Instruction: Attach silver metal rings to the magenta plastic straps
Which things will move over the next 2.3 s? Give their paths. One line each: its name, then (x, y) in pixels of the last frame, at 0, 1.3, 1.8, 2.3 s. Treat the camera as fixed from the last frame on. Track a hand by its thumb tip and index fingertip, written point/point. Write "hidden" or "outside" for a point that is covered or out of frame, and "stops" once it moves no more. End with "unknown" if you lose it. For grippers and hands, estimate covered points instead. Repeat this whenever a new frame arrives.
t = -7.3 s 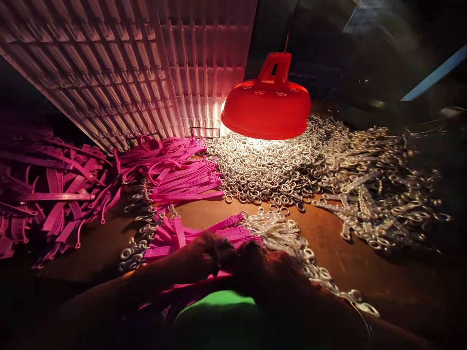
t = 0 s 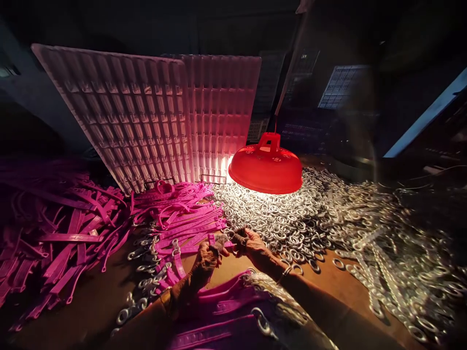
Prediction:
right hand: (231, 235)/(233, 235) (227, 241)/(226, 243) (233, 226)/(237, 227) (232, 238)/(233, 240)

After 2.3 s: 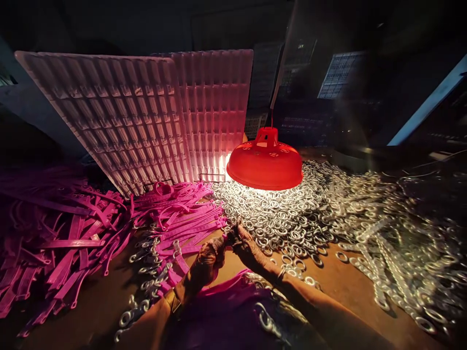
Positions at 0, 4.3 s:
right hand: (231, 236)/(232, 238) (236, 197)/(239, 199)

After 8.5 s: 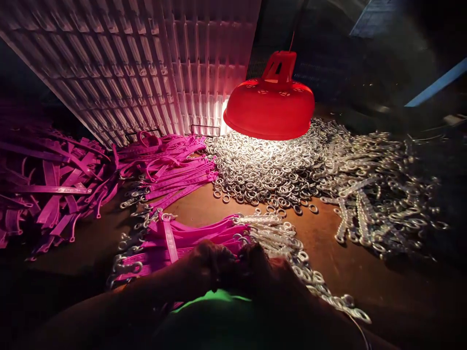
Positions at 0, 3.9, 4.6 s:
left hand: (240, 266)/(236, 278) (220, 189)/(219, 201) (223, 190)/(222, 198)
right hand: (247, 276)/(240, 269) (243, 168)/(247, 173) (229, 194)/(228, 196)

